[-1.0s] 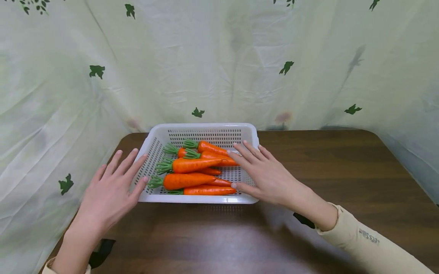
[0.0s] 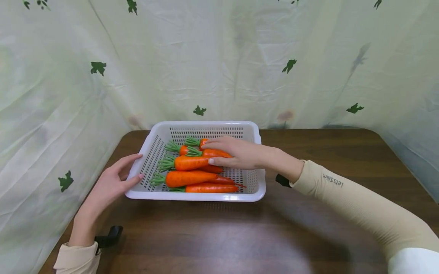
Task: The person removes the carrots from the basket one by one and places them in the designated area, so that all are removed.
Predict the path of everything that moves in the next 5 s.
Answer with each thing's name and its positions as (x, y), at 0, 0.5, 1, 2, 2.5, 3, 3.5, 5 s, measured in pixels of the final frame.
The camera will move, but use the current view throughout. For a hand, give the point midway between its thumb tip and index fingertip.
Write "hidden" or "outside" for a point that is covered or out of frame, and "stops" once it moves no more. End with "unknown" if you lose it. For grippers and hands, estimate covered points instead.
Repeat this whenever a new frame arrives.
orange carrot with green top: (194, 162) (194, 162) (194, 162) (194, 163) (195, 159) (198, 151) (203, 140) (255, 142)
right hand: (199, 155) (187, 155) (180, 159) (179, 161) (179, 155) (184, 144) (190, 131) (246, 129)

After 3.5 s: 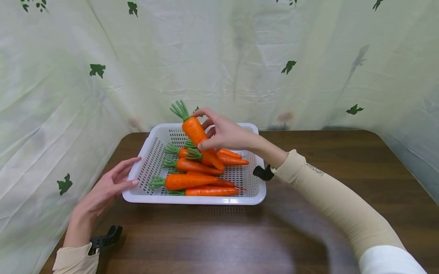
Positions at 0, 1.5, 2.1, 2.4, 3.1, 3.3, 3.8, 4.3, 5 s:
orange carrot with green top: (202, 142) (254, 143) (269, 147) (277, 149) (275, 167) (274, 169) (273, 168) (274, 169) (272, 176)
right hand: (189, 133) (246, 130) (265, 132) (272, 136) (268, 156) (266, 159) (266, 159) (271, 158) (266, 150)

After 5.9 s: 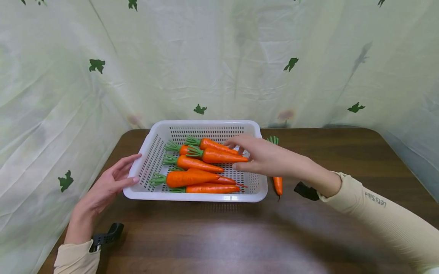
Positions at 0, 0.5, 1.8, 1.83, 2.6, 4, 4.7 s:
orange carrot with green top: (189, 177) (189, 177) (188, 178) (188, 178) (189, 178) (194, 157) (205, 144)
right hand: (223, 158) (200, 166) (174, 172) (174, 173) (171, 176) (178, 150) (192, 132)

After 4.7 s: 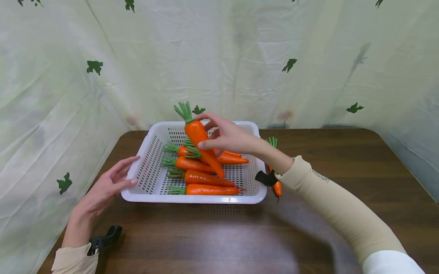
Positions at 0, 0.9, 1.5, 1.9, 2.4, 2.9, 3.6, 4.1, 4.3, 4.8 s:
orange carrot with green top: (203, 145) (222, 151) (240, 152) (253, 153) (269, 156) (281, 163) (290, 170) stops
right hand: (190, 134) (211, 134) (231, 133) (247, 132) (264, 136) (276, 144) (284, 153) (285, 156) stops

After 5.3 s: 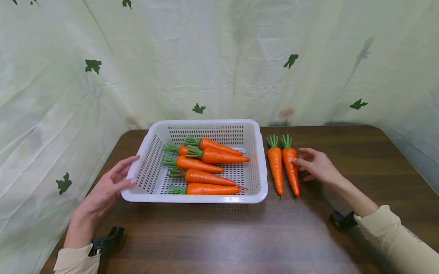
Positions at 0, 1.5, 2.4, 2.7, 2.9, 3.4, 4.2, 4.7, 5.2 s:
orange carrot with green top: (222, 156) (222, 156) (222, 156) (222, 156) (222, 156) (218, 156) (218, 158) (216, 155) (215, 146)
right hand: (288, 155) (242, 149) (212, 148) (205, 146) (201, 148) (201, 152) (205, 156) (201, 150) (201, 138)

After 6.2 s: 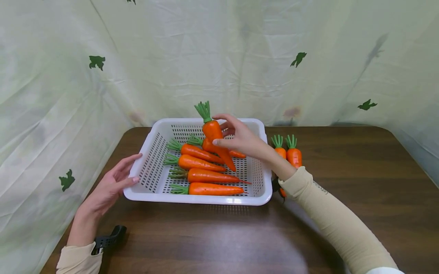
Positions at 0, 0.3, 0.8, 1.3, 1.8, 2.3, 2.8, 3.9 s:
orange carrot with green top: (218, 143) (220, 142) (230, 145) (240, 145) (260, 148) (278, 153) (297, 158) (313, 170)
right hand: (206, 131) (210, 129) (220, 128) (232, 129) (252, 131) (271, 134) (289, 139) (308, 154)

